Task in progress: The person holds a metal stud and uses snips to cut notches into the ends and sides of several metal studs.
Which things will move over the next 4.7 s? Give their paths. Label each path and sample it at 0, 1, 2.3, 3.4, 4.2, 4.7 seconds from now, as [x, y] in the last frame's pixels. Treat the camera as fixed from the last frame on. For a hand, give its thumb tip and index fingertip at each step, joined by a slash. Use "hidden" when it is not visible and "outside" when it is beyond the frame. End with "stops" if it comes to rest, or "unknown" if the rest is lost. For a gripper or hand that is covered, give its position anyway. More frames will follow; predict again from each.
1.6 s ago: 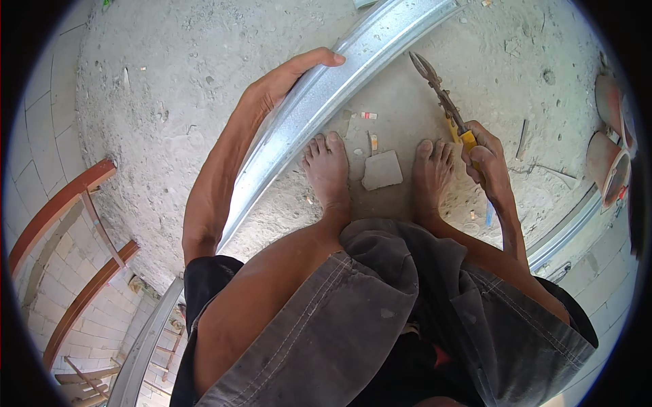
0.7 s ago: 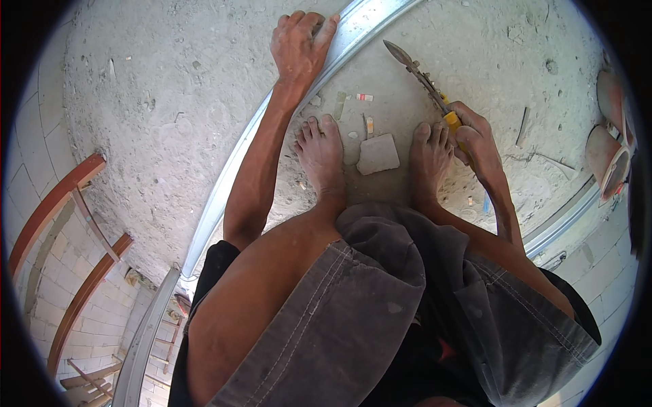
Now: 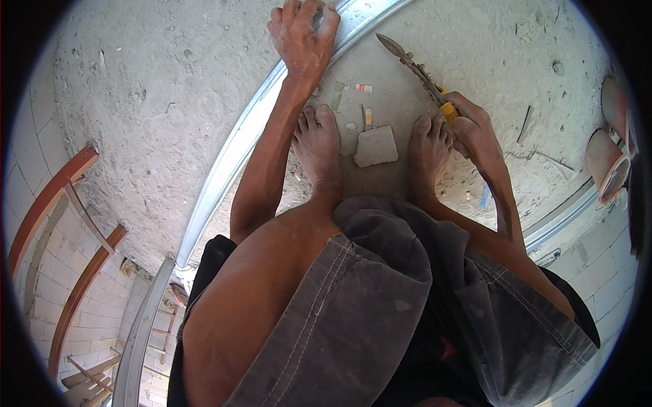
long galvanized metal stud: [255, 114] [289, 119] [240, 129] [250, 122] [342, 38] [291, 125]
yellow-handled tin snips: [430, 86] [430, 111] [422, 102] [416, 93] [409, 88] [410, 92]
left hand: [337, 12]/[322, 6] [377, 76]/[319, 24] [354, 48]/[304, 21] [362, 46]/[316, 22] [352, 61]/[323, 30] [351, 100]/[325, 49]
right hand: [459, 121]/[442, 109] [466, 167]/[443, 139] [454, 157]/[435, 124] [437, 141]/[424, 112] [428, 128]/[421, 99] [428, 133]/[427, 105]

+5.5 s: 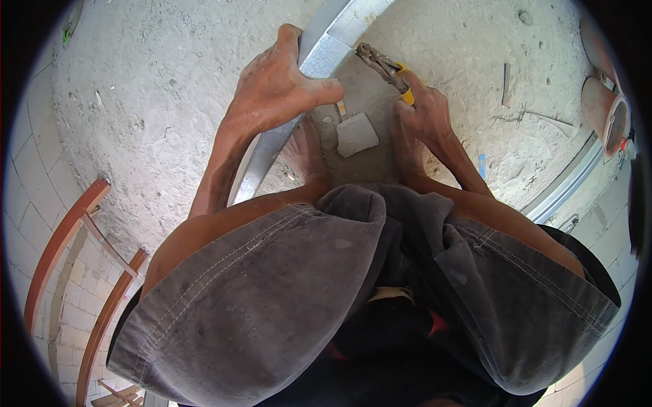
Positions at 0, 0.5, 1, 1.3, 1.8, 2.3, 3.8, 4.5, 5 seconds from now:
long galvanized metal stud: [273, 142] [272, 153] [286, 140] [294, 132] [298, 136] [293, 132] [339, 91] stops
yellow-handled tin snips: [389, 73] [395, 76] [405, 72] [399, 67] [401, 68] [396, 64] [409, 78] stops
right hand: [399, 100]/[403, 75] [405, 104]/[407, 78] [406, 95]/[413, 66] [402, 92]/[408, 65] [406, 92]/[406, 53] [399, 83]/[397, 54] [412, 92]/[411, 57] [410, 88]/[409, 61] [407, 86]/[406, 61]

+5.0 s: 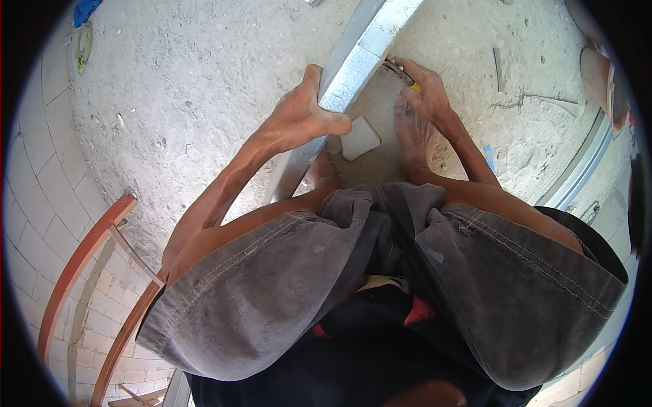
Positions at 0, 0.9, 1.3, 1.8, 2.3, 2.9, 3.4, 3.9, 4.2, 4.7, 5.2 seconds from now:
long galvanized metal stud: [336, 97] [257, 81] [260, 122] [279, 141] [280, 144] [297, 135] [291, 120] [271, 119] [278, 122] [273, 126] [272, 127]
yellow-handled tin snips: [403, 75] [432, 53] [432, 61] stops
left hand: [344, 127]/[318, 77] [211, 108]/[307, 61] [206, 154]/[325, 97] [238, 166]/[313, 127] [236, 171]/[283, 139] [234, 204]/[272, 154] [222, 196]/[274, 152] [205, 188]/[265, 147] [212, 184]/[271, 146] [218, 184]/[281, 150] [230, 167]/[307, 148]
right hand: [402, 85]/[397, 60] [459, 77]/[450, 35] unknown

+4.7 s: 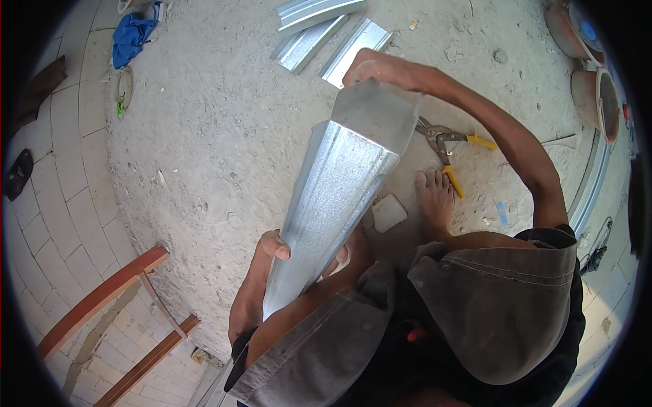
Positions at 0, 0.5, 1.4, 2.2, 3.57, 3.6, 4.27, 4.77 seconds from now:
long galvanized metal stud: [321, 209] [323, 212] [324, 213] [329, 217] [324, 221] [323, 221] [308, 245] [296, 277]
left hand: [275, 255]/[326, 228] [291, 244]/[351, 228] [285, 251]/[342, 226] [297, 257]/[350, 234] [300, 250]/[358, 231] [301, 252]/[361, 232] [297, 255]/[348, 233] [320, 220]/[361, 204]
right hand: [360, 72]/[358, 75] [343, 107]/[342, 122] [374, 24]/[393, 16] [359, 48]/[380, 51] [358, 102]/[348, 115] [359, 107]/[348, 119] [348, 120]/[359, 121] [362, 98]/[375, 105]

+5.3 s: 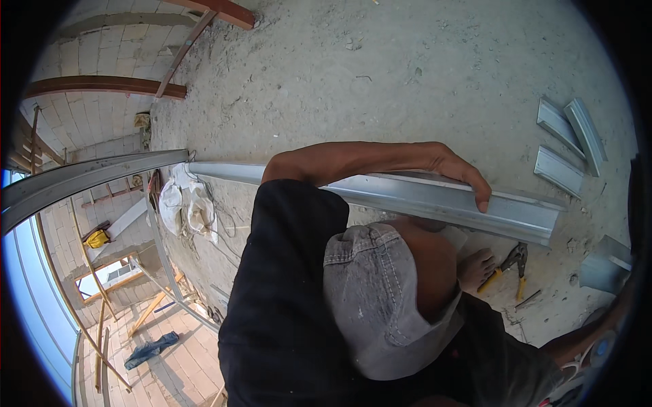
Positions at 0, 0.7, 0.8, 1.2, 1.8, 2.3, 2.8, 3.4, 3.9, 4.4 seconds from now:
long galvanized metal stud: [392, 193] [433, 166] [441, 165] [454, 166] [454, 166] [454, 166] [442, 165] [374, 159] [372, 158] [419, 165]
short metal stud piece: [606, 267] [508, 262] [509, 264] [513, 262] [511, 264] [509, 265] [520, 227] [496, 169] [502, 162] [504, 170]
short metal stud piece: [586, 135] [586, 135] [586, 135] [589, 138] [565, 90] [559, 92] hidden hidden hidden hidden
short metal stud piece: [559, 126] [559, 126] [559, 126] [559, 126] [559, 126] [572, 131] [554, 118] hidden hidden hidden
left hand: [484, 205]/[474, 210] [469, 171]/[450, 151] [470, 171]/[453, 145] [572, 136]/[581, 122] [553, 100]/[552, 85] [552, 135]/[548, 120] [495, 147]/[489, 138] [467, 153]/[461, 148] [462, 157]/[458, 146] [462, 157]/[463, 139]

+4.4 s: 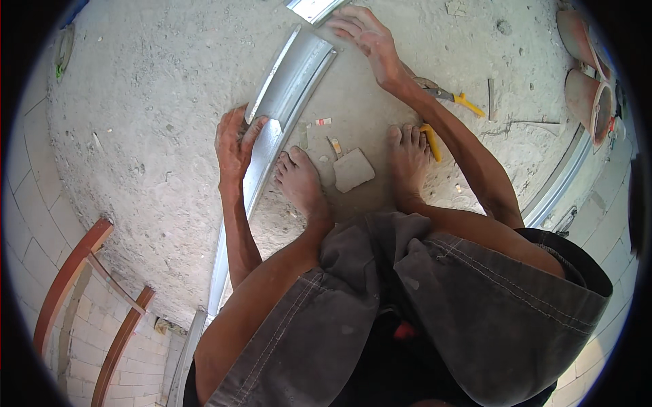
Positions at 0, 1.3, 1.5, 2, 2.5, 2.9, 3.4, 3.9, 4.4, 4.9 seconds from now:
long galvanized metal stud: [255, 173] [227, 226] [236, 205] [233, 215] [237, 205] [238, 205] [240, 206] [240, 204] [232, 216] [235, 224]
yellow-handled tin snips: [440, 97] [440, 97] [440, 97] [408, 117] [316, 185] [295, 192] [288, 195] [274, 205] [288, 194] [308, 189]
short metal stud piece: [290, 79] [276, 98] [278, 97] [278, 97] [278, 97] [278, 97] [278, 97] [278, 97] [278, 97] [299, 91]
left hand: [265, 120]/[251, 105] [276, 141]/[254, 131] [291, 136]/[283, 135] [288, 137]/[282, 138] [289, 136]/[284, 136] [288, 137]/[284, 137] [291, 136]/[287, 133] [292, 137]/[285, 132] [289, 135]/[259, 117] [295, 140]/[263, 122]
right hand: [360, 40]/[340, 17] [405, 61]/[398, 28] [452, 88]/[451, 61] [452, 107]/[436, 101] [382, 170]/[365, 167] [349, 175]/[345, 160] [339, 172]/[343, 170] [329, 176]/[335, 185] [342, 173]/[343, 172] [353, 177]/[346, 177]

